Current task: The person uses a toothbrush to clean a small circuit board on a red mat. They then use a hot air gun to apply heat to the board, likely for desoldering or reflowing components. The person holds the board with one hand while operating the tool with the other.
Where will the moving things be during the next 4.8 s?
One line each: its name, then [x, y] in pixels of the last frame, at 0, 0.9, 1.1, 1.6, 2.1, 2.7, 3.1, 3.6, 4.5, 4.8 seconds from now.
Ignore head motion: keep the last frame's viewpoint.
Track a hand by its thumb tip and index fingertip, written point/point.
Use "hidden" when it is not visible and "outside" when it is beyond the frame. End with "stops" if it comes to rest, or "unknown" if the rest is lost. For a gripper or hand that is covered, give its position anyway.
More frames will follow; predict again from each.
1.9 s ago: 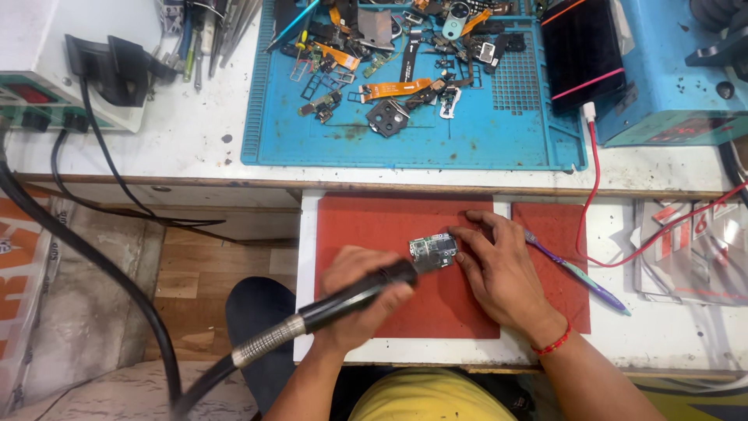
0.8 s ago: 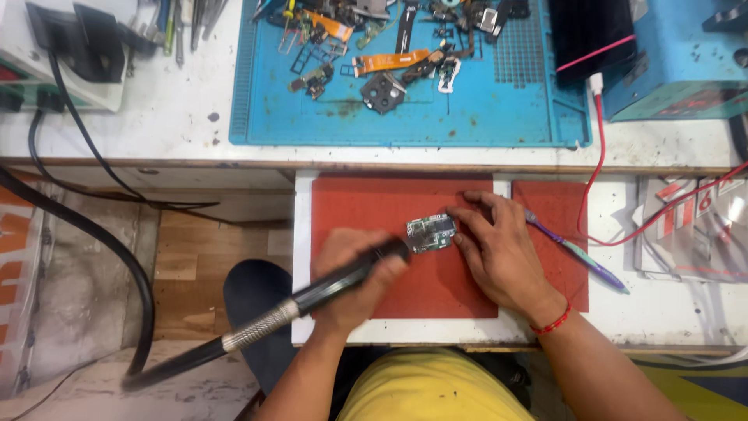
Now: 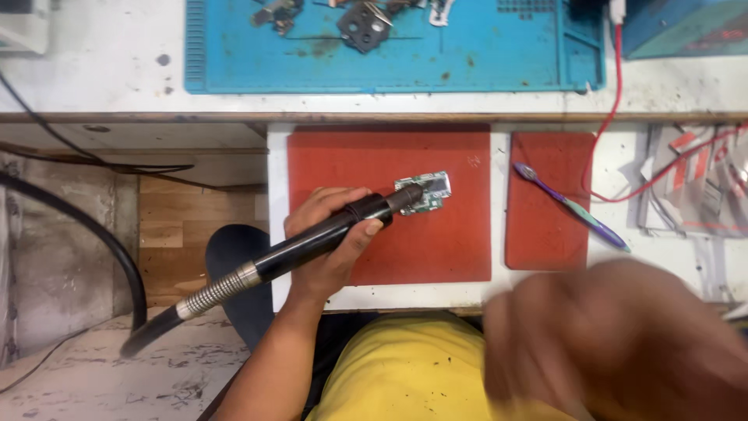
black hot air gun: [306, 244] [284, 293] [316, 249] [295, 247] [318, 275] [318, 251] [318, 259] [310, 253] [326, 257] [307, 257]
small green circuit board: [423, 192] [423, 192] [423, 192] [423, 192] [423, 192] [439, 201] [432, 201] [432, 206] stops
left hand: [377, 223]/[362, 194] [365, 252]/[352, 224] [370, 231]/[354, 202] [366, 226]/[348, 196] [378, 244]/[363, 214] [381, 226]/[368, 202] [384, 227]/[369, 204] [384, 228]/[372, 208] stops
right hand: [529, 306]/[512, 255] [546, 383]/[522, 355] [542, 403]/[518, 376] [470, 395]/[452, 379] [470, 388]/[454, 378] [476, 210]/[464, 181] [466, 211]/[457, 181] [461, 212]/[455, 183] stops

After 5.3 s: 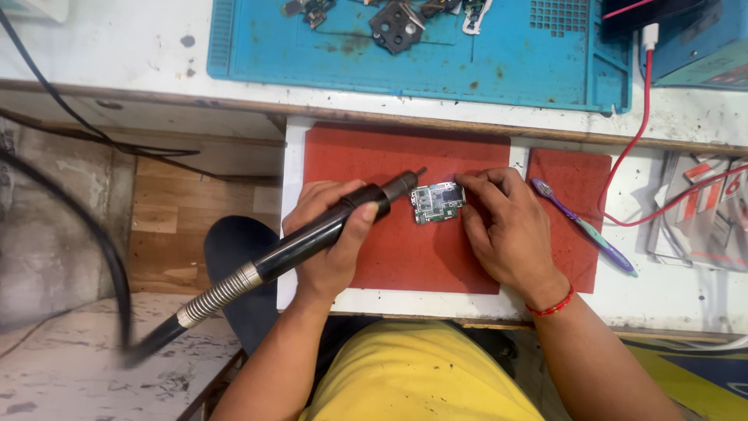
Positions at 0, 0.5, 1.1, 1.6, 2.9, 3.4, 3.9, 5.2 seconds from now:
black hot air gun: [306, 242] [317, 238] [333, 259] [335, 251] [319, 255] [321, 257] [333, 256] [329, 256]
left hand: [388, 222]/[378, 201] [399, 224]/[391, 208] [399, 232]/[387, 206] [406, 231]/[389, 202] [385, 236]/[373, 206] [386, 240]/[377, 215] [398, 241]/[384, 213] [394, 241]/[380, 215]
right hand: [464, 206]/[457, 178] [465, 207]/[459, 178] [464, 208]/[457, 180] [465, 207]/[459, 180] [453, 222]/[455, 177] [456, 215]/[461, 171] stops

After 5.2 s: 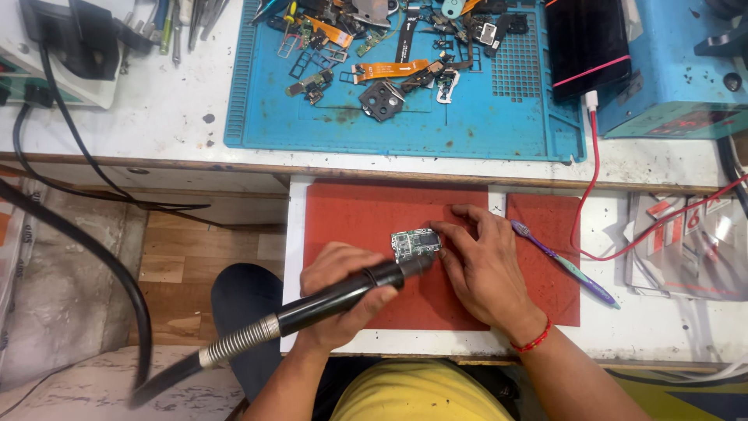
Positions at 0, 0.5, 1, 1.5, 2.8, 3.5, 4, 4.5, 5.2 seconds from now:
black hot air gun: [328, 299] [323, 294] [322, 292] [317, 297] [310, 290] [325, 289] [327, 289] [330, 299] [317, 296]
small green circuit board: [416, 246] [417, 246] [417, 247] [416, 246] [423, 240] [423, 244] [418, 244] [420, 242] [424, 233]
left hand: [387, 284]/[375, 261] [384, 275]/[368, 250] [387, 283]/[377, 259] [380, 283]/[369, 254] [375, 272]/[363, 249] [393, 277]/[378, 250] [393, 284]/[379, 251] [387, 280]/[378, 255] [376, 273]/[367, 252]

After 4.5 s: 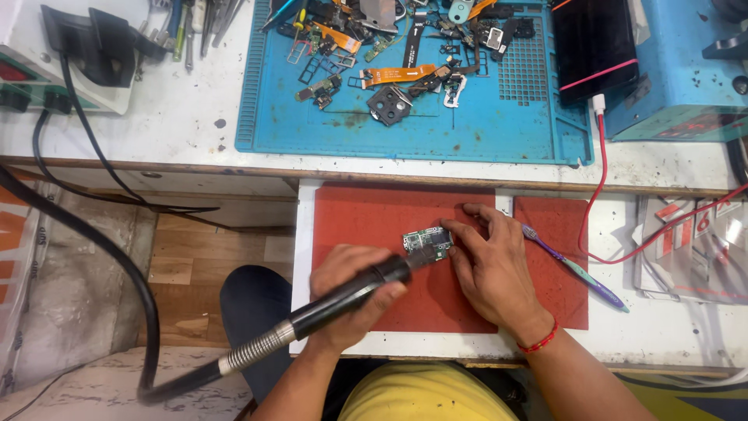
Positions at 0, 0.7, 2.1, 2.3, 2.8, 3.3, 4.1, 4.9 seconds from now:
black hot air gun: [339, 301] [327, 298] [338, 298] [344, 301] [341, 299] [332, 304] [312, 295] [335, 293]
left hand: [397, 282]/[387, 257] [385, 275]/[375, 254] [395, 279]/[380, 251] [405, 293]/[392, 259] [401, 287]/[384, 252] [391, 288]/[381, 257] [375, 270]/[363, 249] [400, 288]/[385, 256]

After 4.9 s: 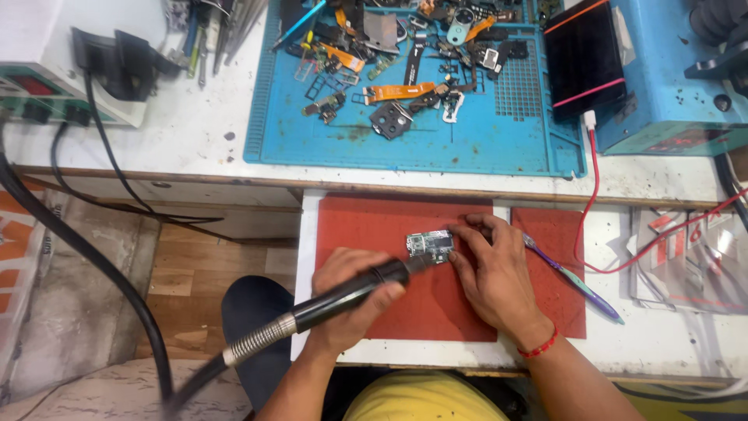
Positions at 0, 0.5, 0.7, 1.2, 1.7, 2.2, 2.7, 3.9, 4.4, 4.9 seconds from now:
black hot air gun: [340, 297] [322, 298] [313, 295] [325, 293] [332, 291] [319, 296] [338, 301] [348, 303] [332, 301] [334, 300]
left hand: [404, 293]/[388, 262] [389, 280]/[376, 256] [369, 268]/[360, 249] [385, 272]/[371, 252] [396, 278]/[378, 253] [385, 271]/[373, 253] [404, 293]/[392, 267] [412, 300]/[398, 267] [395, 280]/[381, 256] [390, 279]/[376, 256]

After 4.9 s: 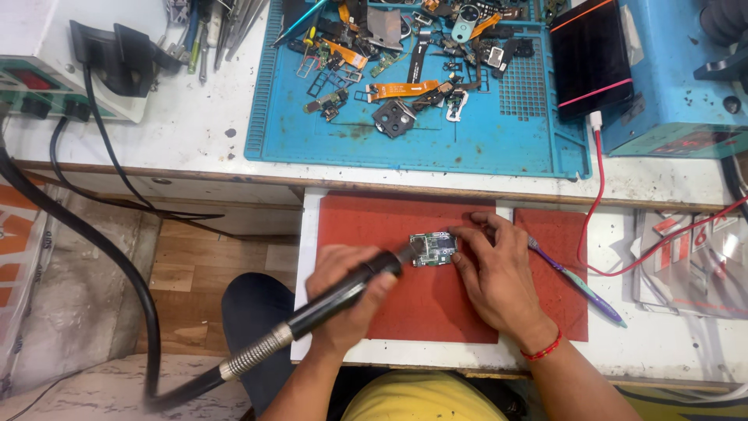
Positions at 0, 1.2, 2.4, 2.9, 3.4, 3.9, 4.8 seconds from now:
black hot air gun: [334, 298] [342, 296] [319, 299] [317, 297] [318, 297] [317, 297] [326, 297]

